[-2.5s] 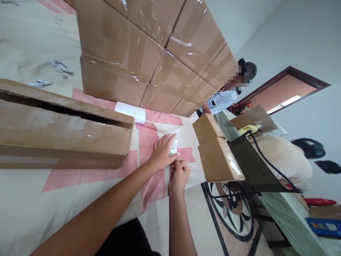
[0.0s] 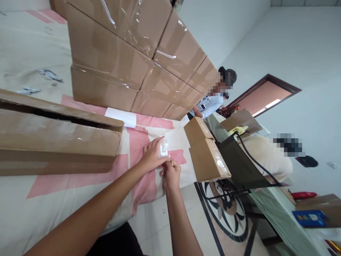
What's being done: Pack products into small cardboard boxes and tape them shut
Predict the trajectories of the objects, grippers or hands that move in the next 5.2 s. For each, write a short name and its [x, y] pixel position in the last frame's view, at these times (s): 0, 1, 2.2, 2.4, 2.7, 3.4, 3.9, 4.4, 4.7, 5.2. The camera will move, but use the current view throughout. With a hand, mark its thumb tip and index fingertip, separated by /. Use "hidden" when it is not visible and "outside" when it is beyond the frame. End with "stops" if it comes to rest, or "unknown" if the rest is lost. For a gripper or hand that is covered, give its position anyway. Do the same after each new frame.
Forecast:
small cardboard box: [58, 135] [58, 135] [58, 135] [58, 135] [58, 135] [58, 135] [58, 135] [71, 144] stops
strip of clear tape: hidden hidden hidden hidden [167, 162] [172, 163] [86, 184] [97, 124] [97, 130] [90, 132]
left hand: [167, 156]/[165, 137] [167, 157]/[165, 136] [165, 154]/[164, 137] [165, 154]/[164, 137] [164, 152]/[167, 144] [171, 159]/[172, 161] [79, 172]/[78, 180] [96, 121]/[89, 123] [96, 131]/[101, 116] [91, 147]/[103, 118]
right hand: [166, 160]/[171, 170] [168, 160]/[170, 171] [164, 161]/[171, 171] [165, 162]/[170, 173] [168, 161]/[171, 175] [172, 162]/[169, 173] [130, 156]/[141, 139] [113, 141]/[122, 118] [114, 142]/[124, 119] [115, 143]/[126, 122]

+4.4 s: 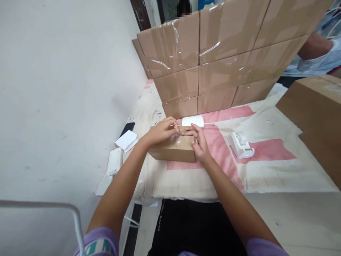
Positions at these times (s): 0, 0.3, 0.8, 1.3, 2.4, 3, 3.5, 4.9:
small cardboard box: [173, 145] [173, 144] [173, 144] [173, 143] [163, 132] stops
white paper sheet with drawn labels: [193, 121] [193, 121] [193, 121] [193, 121] [206, 124] [210, 125] [209, 127] [206, 141]
left hand: [179, 131]/[176, 133] [180, 136]/[180, 126] [181, 146]/[182, 127] [178, 127]/[183, 127] [193, 117]/[193, 118] [199, 126]/[206, 119] [208, 123]/[212, 121] [203, 118]/[208, 114]
right hand: [190, 140]/[191, 125] [191, 141]/[192, 125] [192, 142]/[194, 126] [197, 136]/[198, 124] [221, 125]/[217, 124] [218, 125]/[224, 116] [218, 124]/[224, 113] [213, 126]/[214, 118]

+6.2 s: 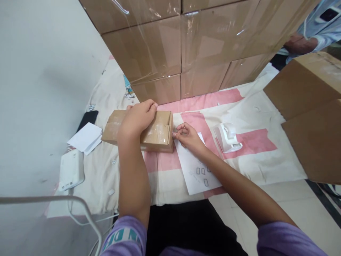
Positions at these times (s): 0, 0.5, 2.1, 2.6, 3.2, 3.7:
small cardboard box: [142, 130] [140, 131] hidden outside outside outside
left hand: [155, 105]/[157, 111] [154, 105]/[157, 112] [192, 121]/[182, 129] [188, 125]/[181, 131] [187, 124]/[184, 132] [188, 124]/[184, 132]

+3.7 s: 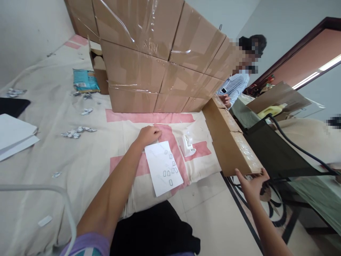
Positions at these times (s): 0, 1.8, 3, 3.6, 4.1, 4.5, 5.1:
small cardboard box: [236, 153] [222, 131] stops
small cardboard box: [99, 70] hidden [106, 163] [106, 163] [114, 162] [114, 170] [119, 163]
colorful product packet: [85, 80] [85, 80] [123, 203] [140, 201] [201, 105] [76, 133] [116, 160]
left hand: [160, 133]/[156, 139] [83, 82]/[79, 85] [148, 205]/[140, 186] [124, 232]/[108, 221] [53, 200]/[66, 200] [51, 209]/[68, 208] [41, 213]/[70, 201]

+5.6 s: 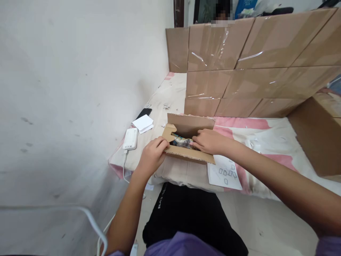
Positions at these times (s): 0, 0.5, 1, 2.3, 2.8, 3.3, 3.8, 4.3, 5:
small cardboard box: [189, 142] [193, 140] [196, 139] [192, 134] [189, 129] stops
colorful product packet: [183, 142] [190, 145] hidden hidden hidden hidden hidden hidden hidden
left hand: [161, 151]/[169, 149] [168, 150]/[172, 150] [181, 136]/[178, 121] [190, 139]/[191, 128] [253, 167]/[263, 143] [253, 165]/[261, 138] stops
right hand: [191, 143]/[198, 146] [198, 140]/[202, 141] [218, 135]/[223, 123] [266, 150]/[258, 156] [262, 149]/[262, 154] [264, 160]/[271, 173] [258, 160]/[274, 174] [256, 160]/[269, 173] [258, 159]/[269, 174]

